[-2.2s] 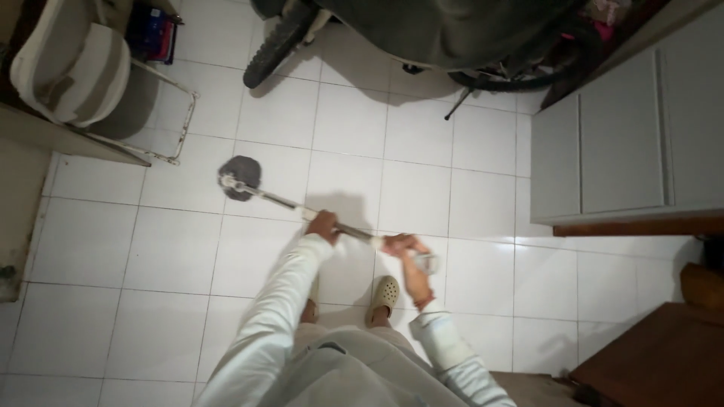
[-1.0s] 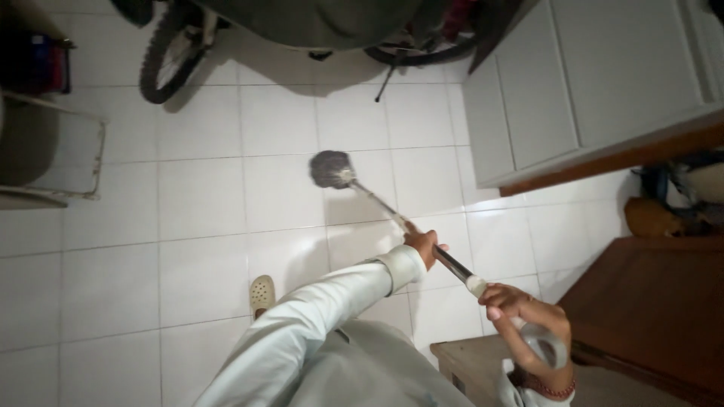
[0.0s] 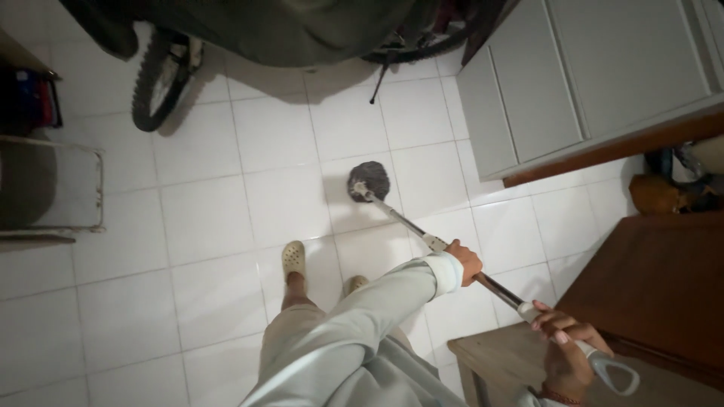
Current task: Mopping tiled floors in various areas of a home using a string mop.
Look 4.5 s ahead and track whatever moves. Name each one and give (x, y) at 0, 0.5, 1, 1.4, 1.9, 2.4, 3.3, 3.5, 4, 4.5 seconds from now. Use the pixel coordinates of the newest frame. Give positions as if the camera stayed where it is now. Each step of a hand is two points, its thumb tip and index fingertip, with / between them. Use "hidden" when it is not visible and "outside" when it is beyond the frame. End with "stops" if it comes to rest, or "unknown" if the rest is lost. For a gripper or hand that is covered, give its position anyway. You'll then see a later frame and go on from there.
string mop with grey head and metal handle: (432, 241) (279, 192) (182, 216) (205, 246) (288, 182) (414, 149) (473, 178) (447, 181) (323, 165) (291, 200)
left hand: (474, 273)/(465, 277) (325, 215)/(323, 210) (248, 216)/(246, 222) (275, 243)/(272, 246) (343, 207)/(344, 207) (445, 192)/(430, 195) (488, 214)/(489, 219) (472, 212)/(468, 217) (364, 180)/(359, 176) (321, 201)/(320, 198)
right hand: (557, 334)/(559, 346) (364, 226)/(368, 239) (257, 209)/(271, 222) (277, 210)/(292, 227) (364, 184)/(389, 202) (486, 196)/(496, 216) (581, 220)/(585, 241) (572, 211)/(579, 229) (421, 152)/(424, 163) (386, 162)/(393, 176)

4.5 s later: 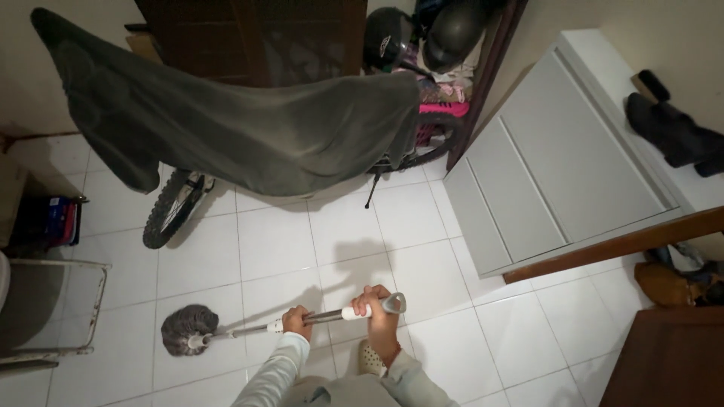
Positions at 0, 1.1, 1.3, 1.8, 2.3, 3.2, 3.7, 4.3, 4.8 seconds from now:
string mop with grey head and metal handle: (276, 326) (450, 296) (427, 300) (334, 313) (229, 332) (330, 311) (441, 303) (426, 288) (334, 307)
left hand: (311, 317)/(309, 314) (471, 308)/(459, 313) (450, 307)/(442, 312) (372, 313)/(369, 313) (274, 336)/(268, 327) (374, 320)/(371, 315) (478, 331)/(476, 333) (454, 311)/(447, 313) (375, 319)/(372, 323)
right hand: (365, 292)/(372, 307) (624, 375)/(572, 372) (616, 330)/(575, 336) (493, 297)/(468, 307) (339, 322)/(327, 337) (477, 306)/(465, 329) (552, 369)/(557, 380) (509, 334)/(517, 333) (462, 312)/(463, 327)

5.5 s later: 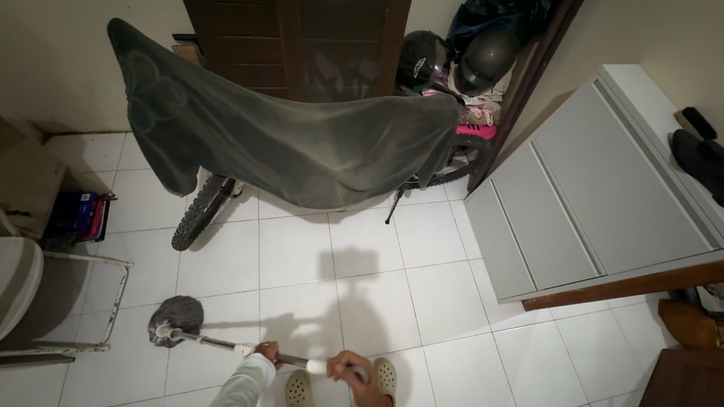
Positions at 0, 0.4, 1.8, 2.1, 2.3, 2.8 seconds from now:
string mop with grey head and metal handle: (246, 350) (294, 337) (476, 278) (485, 280) (469, 294) (384, 331)
left hand: (287, 363)/(280, 352) (324, 342)/(333, 337) (490, 314)/(480, 303) (513, 312)/(492, 310) (502, 320)/(485, 321) (441, 344)/(425, 343)
right hand: (338, 363)/(338, 375) (405, 341)/(400, 346) (477, 379)/(489, 381) (570, 342)/(575, 353) (601, 353)/(602, 364) (539, 392)/(540, 398)

